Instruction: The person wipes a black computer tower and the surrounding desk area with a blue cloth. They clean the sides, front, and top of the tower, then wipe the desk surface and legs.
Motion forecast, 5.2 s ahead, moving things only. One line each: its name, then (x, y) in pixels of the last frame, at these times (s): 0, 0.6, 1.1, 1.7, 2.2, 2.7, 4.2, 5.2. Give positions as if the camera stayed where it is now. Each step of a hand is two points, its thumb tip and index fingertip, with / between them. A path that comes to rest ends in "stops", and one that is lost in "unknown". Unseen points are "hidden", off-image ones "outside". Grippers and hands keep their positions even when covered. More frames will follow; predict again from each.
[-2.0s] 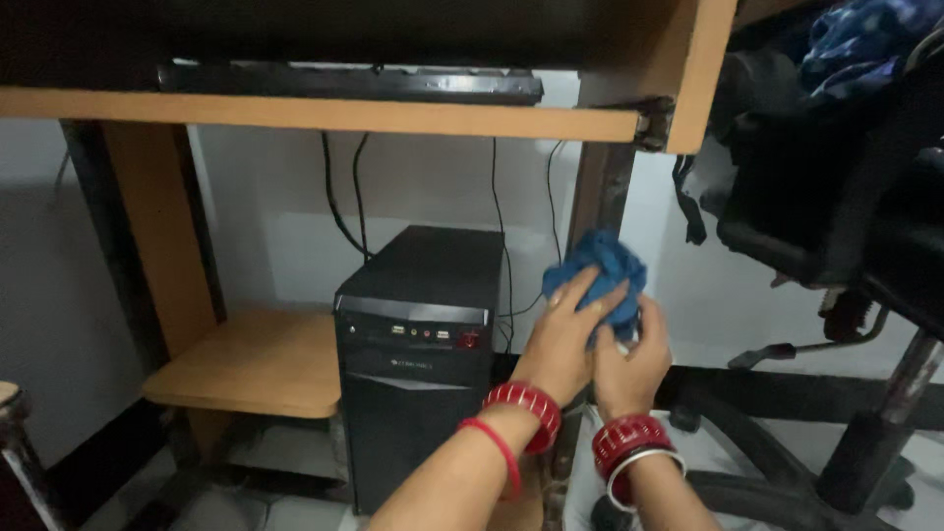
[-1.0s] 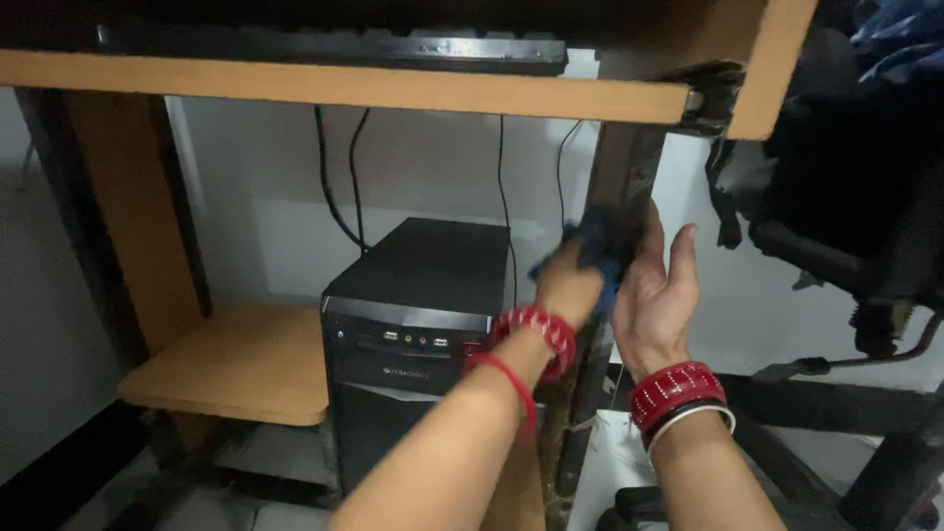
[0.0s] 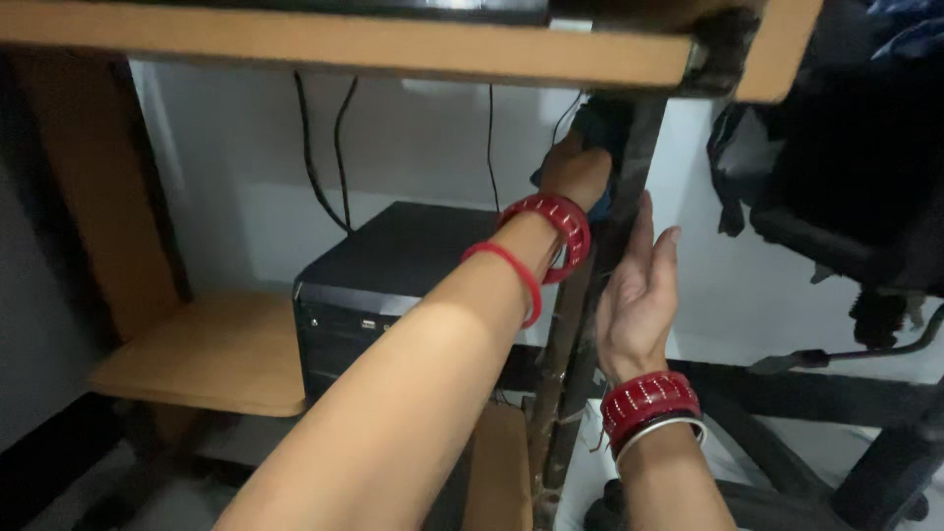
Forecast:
blue cloth: (593, 155) (557, 315) (585, 394) (705, 324) (625, 240) (605, 330) outside (543, 530)
left hand: (592, 153)/(592, 140) (562, 331)/(558, 316) (572, 371)/(564, 344) (692, 302)/(682, 256) (645, 162)/(606, 169) (683, 157)/(632, 179) (634, 263)/(614, 244) (598, 315)/(591, 295)
right hand: (680, 230)/(635, 189) (681, 245)/(642, 199) (644, 274)/(645, 233) (752, 324)/(711, 289) (696, 143)/(671, 124) (654, 260)/(639, 260) (579, 449)/(581, 445) (539, 509)/(570, 457)

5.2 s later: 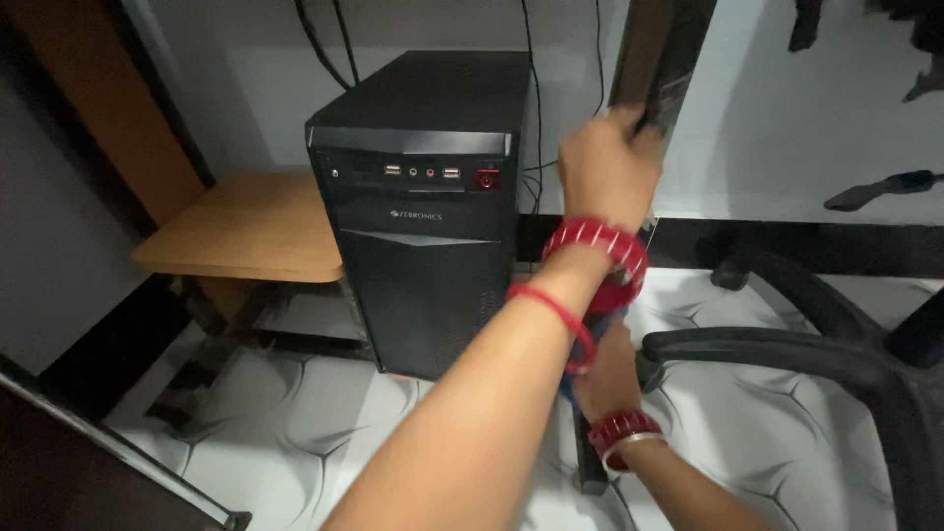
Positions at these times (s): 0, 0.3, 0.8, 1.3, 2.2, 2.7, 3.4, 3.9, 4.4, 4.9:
blue cloth: (580, 372) (614, 267) (593, 118) (578, 320) (576, 238) (562, 342) (565, 428) (618, 356) (605, 392) (595, 407)
left hand: (647, 138)/(640, 116) (602, 275)/(594, 270) (608, 125)/(605, 120) (580, 323)/(577, 322) (578, 239)/(573, 238) (576, 329)/(561, 320) (584, 401)/(584, 384) (596, 328)/(580, 328) (604, 351)/(582, 334) (601, 362)/(593, 343)
right hand: (575, 353)/(607, 305) (621, 292)/(630, 265) (644, 137)/(693, 97) (616, 176)/(675, 130) (623, 223)/(610, 213) (623, 223)/(613, 210) (579, 354)/(602, 325) (613, 359)/(622, 353) (564, 412)/(594, 401) (579, 434)/(592, 433)

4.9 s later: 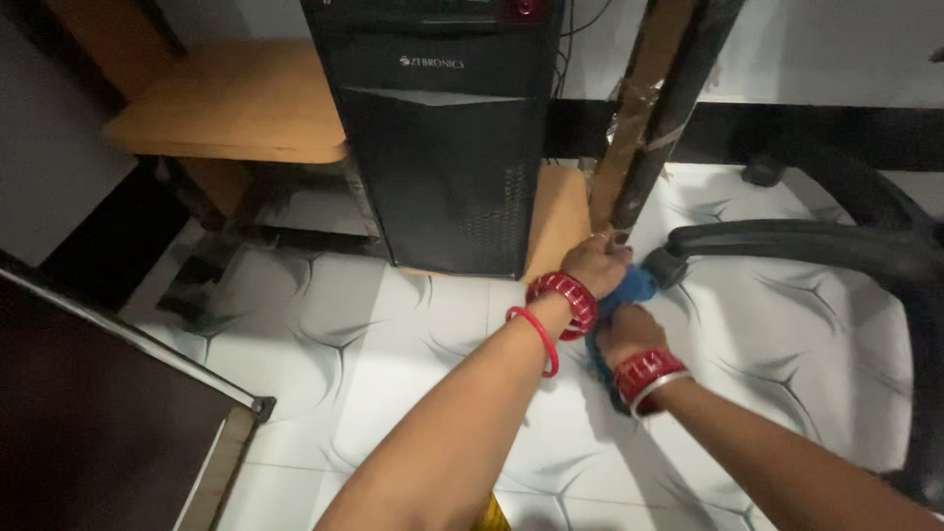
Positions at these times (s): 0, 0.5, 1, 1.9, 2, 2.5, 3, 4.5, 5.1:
blue cloth: (619, 302) (623, 274) (608, 342) (594, 328) (603, 323) (601, 365) (592, 355) (578, 326) (580, 324)
left hand: (632, 254)/(622, 236) (629, 267)/(603, 229) (594, 284)/(593, 276) (593, 327)/(582, 296) (601, 359)/(607, 324) (628, 404)/(630, 396) (610, 416)/(609, 406) (565, 318)/(564, 317) (560, 308)/(561, 308)
right hand: (602, 330)/(614, 328) (595, 297)/(607, 301) (600, 289)/(601, 308) (601, 250)/(591, 275) (611, 252)/(605, 281) (599, 275)/(611, 287) (583, 281)/(596, 299) (615, 304)/(601, 298) (603, 328)/(598, 301)

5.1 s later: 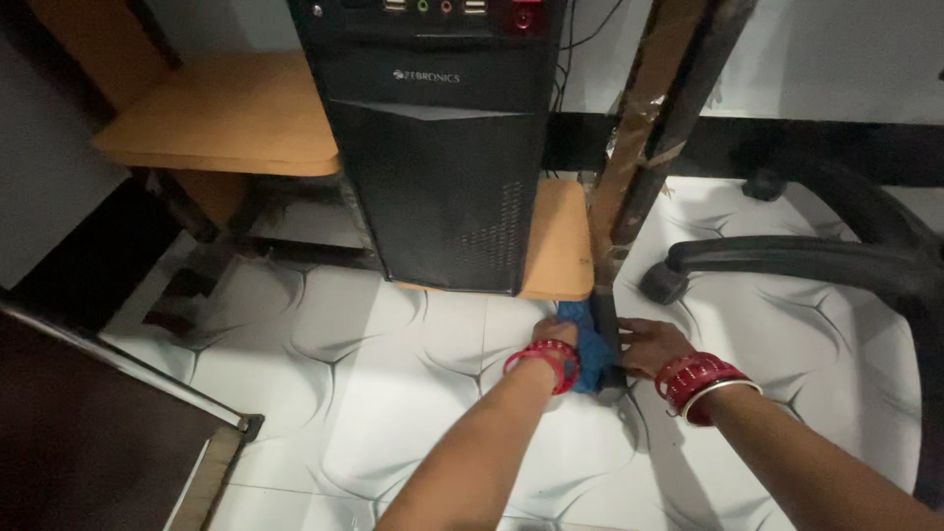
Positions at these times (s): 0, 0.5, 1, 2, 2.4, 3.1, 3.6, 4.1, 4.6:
blue cloth: (586, 347) (596, 335) (656, 292) (639, 315) (645, 350) (637, 327) (626, 317) (647, 361) (607, 388)
left hand: (565, 329)/(565, 329) (584, 317)/(577, 316) (636, 278)/(626, 297) (636, 277)/(614, 306) (633, 278)/(628, 285) (627, 282)/(622, 305) (604, 280)/(598, 310) (587, 294)/(584, 324) (578, 301)/(578, 328)
right hand: (611, 354)/(605, 324) (601, 324)/(598, 299) (671, 299)/(686, 291) (636, 287)/(619, 298) (636, 302)/(621, 311) (628, 275)/(614, 282) (600, 329)/(619, 309) (613, 419)/(598, 404) (603, 402)/(583, 396)

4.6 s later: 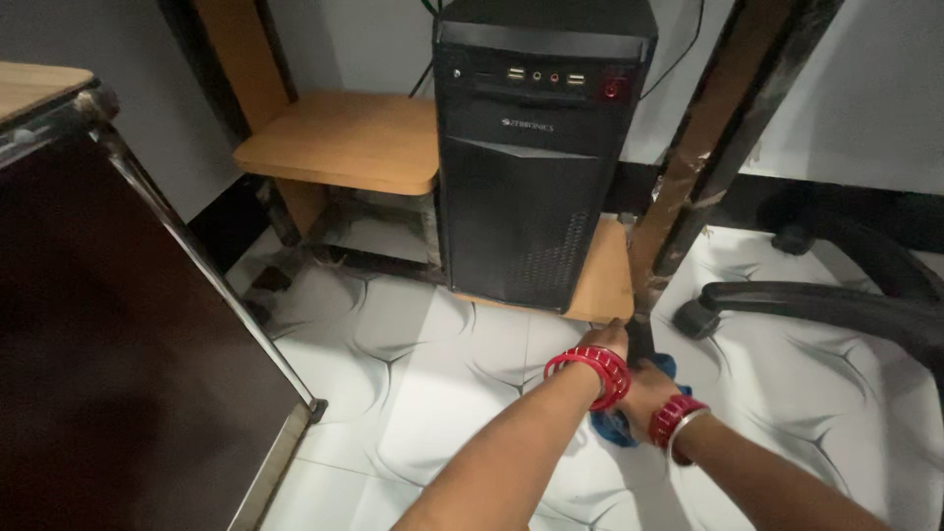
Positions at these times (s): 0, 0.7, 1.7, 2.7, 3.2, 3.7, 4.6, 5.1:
blue cloth: (634, 401) (658, 394) (637, 197) (382, 228) (422, 228) (454, 253) (448, 256) (466, 260)
black computer tower: (531, 140) (531, 140) (531, 140) (531, 140) (531, 140) (554, 137) (550, 151) (570, 169)
left hand: (613, 318)/(609, 344) (614, 312)/(617, 339) (630, 183)/(648, 207) (360, 214)/(357, 220) (402, 212)/(400, 198) (433, 203)/(450, 211) (438, 195)/(466, 206) (455, 203)/(484, 211)
right hand: (629, 414)/(611, 407) (678, 444)/(672, 436) (666, 185)/(670, 158) (407, 254)/(399, 231) (553, 165)/(599, 140) (628, 155)/(605, 168) (626, 174)/(605, 190) (640, 171)/(627, 182)

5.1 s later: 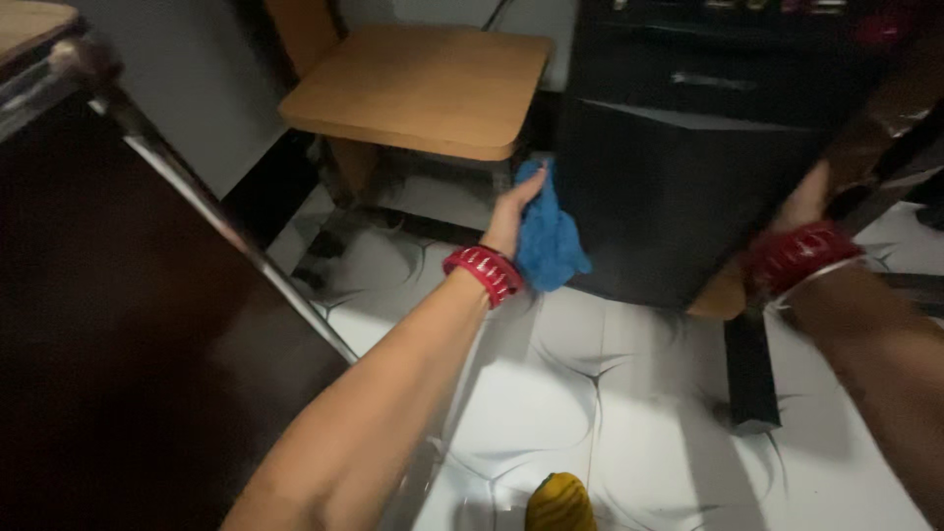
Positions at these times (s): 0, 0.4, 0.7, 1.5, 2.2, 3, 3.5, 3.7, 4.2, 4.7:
blue cloth: (547, 239) (572, 250) (579, 244) (505, 255) (500, 248) (497, 233) (493, 201) (488, 197) (481, 199) (545, 139)
black computer tower: (701, 125) (737, 143) (756, 124) (716, 109) stops
left hand: (541, 168)/(573, 177) (569, 181)/(583, 181) (570, 177)/(580, 181) (486, 208)/(471, 219) (453, 236)/(448, 236) (481, 235)/(473, 230) (482, 183)/(481, 171) (478, 207)/(474, 186) (468, 208)/(459, 204) (474, 173)/(456, 177)
right hand: (800, 130)/(761, 143) (805, 155)/(804, 150) (837, 147)/(807, 148) (619, 201)/(622, 137) (508, 248)/(536, 199) (496, 233)/(510, 216) (501, 178)/(499, 162) (498, 199)/(499, 185) (483, 196)/(499, 182) (530, 140)/(568, 121)

